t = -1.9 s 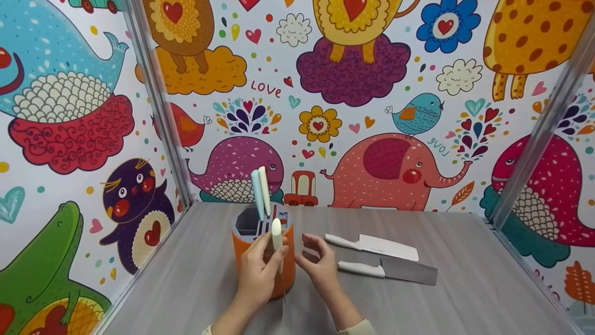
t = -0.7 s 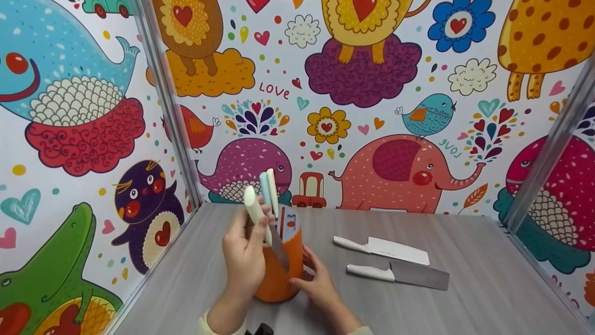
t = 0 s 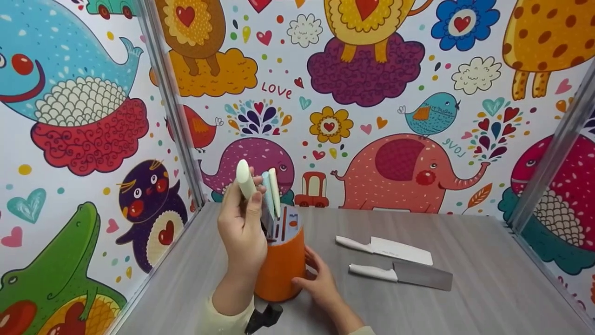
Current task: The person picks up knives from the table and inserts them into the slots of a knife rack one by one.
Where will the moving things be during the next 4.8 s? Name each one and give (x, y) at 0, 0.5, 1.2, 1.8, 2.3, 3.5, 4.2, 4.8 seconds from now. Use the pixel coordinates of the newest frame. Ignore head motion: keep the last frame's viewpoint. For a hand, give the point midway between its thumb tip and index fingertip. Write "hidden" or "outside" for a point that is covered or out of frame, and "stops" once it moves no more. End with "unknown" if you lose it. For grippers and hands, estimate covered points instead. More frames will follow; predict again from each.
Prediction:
cream-handled pointed knife: (253, 195) (254, 196) (256, 195) (262, 199) (265, 202) (267, 210) stops
left hand: (257, 186) (260, 189) (263, 193) (265, 199) (270, 204) (256, 237) (260, 245) (260, 246)

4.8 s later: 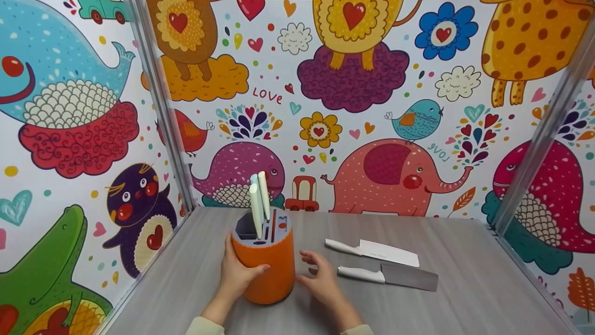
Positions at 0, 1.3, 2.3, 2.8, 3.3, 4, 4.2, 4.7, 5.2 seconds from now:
white-handled knife with rectangular steel blade: (389, 274) (399, 276) (396, 276) (397, 266) (375, 242) (370, 246) (366, 246) (354, 249) (340, 251)
left hand: (250, 249) (251, 248) (250, 248) (251, 248) (251, 248) (245, 246) (234, 243) (232, 241) (297, 235)
right hand: (297, 269) (369, 274) (363, 273) (366, 259) (370, 239) (373, 230) (370, 230) (358, 230) (341, 234)

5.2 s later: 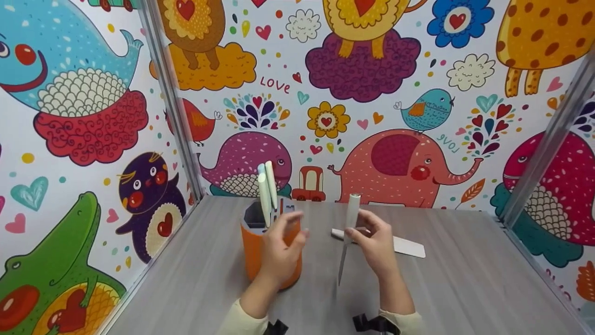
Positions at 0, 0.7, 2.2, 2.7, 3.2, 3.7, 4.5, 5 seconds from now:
white-handled knife with rectangular steel blade: (347, 240) (322, 244) (289, 237) (276, 238) (265, 237) (263, 210) (270, 182) (274, 183)
left hand: (304, 224) (323, 226) (290, 216) (276, 214) (255, 213) (251, 184) (265, 158) (271, 163)
right hand: (348, 223) (319, 232) (300, 252) (294, 255) stops

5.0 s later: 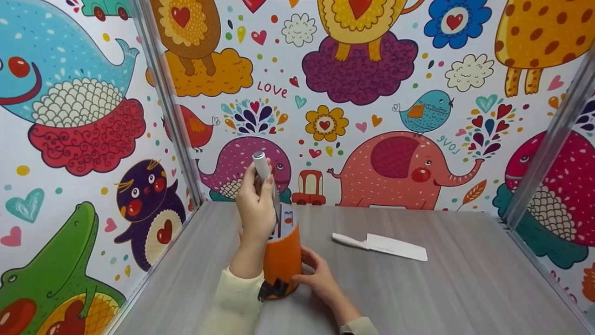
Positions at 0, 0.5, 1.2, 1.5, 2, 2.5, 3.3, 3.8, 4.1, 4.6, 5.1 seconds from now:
all-white cleaver: (381, 245) (381, 245) (381, 245) (381, 245) (381, 245) (381, 245) (381, 245) (381, 245) (382, 245) (380, 245) (384, 257)
left hand: (268, 170) (274, 182) (278, 189) (278, 190) (261, 210) (250, 233) (255, 238) stops
right hand: (294, 264) (295, 263) (296, 266) (296, 266) (295, 267) (296, 263) (299, 264) (338, 247) (344, 246) (347, 254) (349, 260)

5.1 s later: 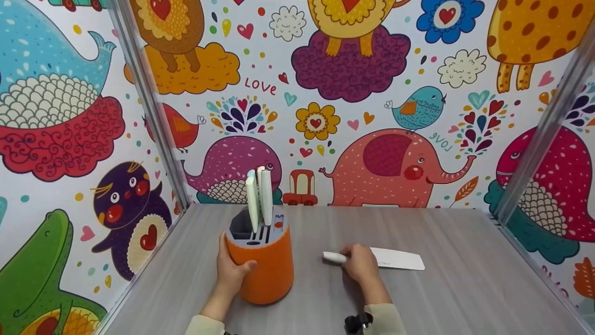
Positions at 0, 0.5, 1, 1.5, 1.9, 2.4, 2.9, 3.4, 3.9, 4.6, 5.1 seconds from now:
all-white cleaver: (379, 258) (353, 237) (345, 234) (317, 245) (298, 259) (286, 264) (285, 267) (281, 267) (266, 267) (257, 262) (231, 227)
left hand: (246, 245) (247, 244) (235, 236) (225, 237) (262, 246) (280, 250) (283, 252) (276, 247) (260, 242) (238, 241) (209, 209)
right hand: (343, 262) (342, 236) (339, 227) (313, 237) (292, 250) (279, 260) (276, 262) (299, 248) (290, 260) (287, 265) (287, 265)

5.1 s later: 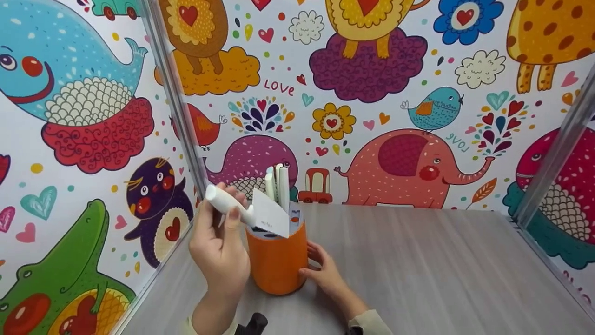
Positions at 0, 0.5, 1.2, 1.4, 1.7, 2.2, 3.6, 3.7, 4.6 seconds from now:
all-white cleaver: (256, 214) (265, 189) (277, 177) (281, 182) (281, 189) (281, 189) (283, 200) stops
left hand: (234, 199) (257, 163) (273, 146) (277, 152) (276, 163) (282, 183) (285, 199) stops

